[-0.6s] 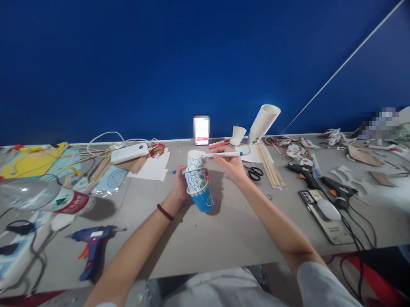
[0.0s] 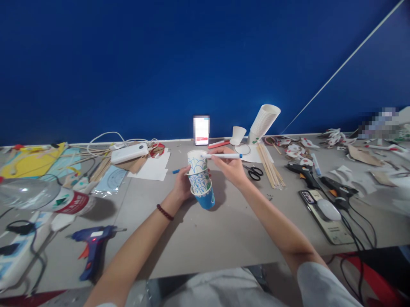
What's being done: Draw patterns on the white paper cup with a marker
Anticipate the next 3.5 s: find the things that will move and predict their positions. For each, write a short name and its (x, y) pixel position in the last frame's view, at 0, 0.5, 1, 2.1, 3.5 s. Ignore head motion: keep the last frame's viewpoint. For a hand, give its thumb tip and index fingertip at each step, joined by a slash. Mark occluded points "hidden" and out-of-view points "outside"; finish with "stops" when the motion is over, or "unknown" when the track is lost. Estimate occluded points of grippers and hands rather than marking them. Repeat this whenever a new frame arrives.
right hand: (212, 156)/(211, 155) (212, 159)/(210, 157) (212, 159)/(209, 157) (215, 156)/(213, 155) (218, 152)/(219, 152)

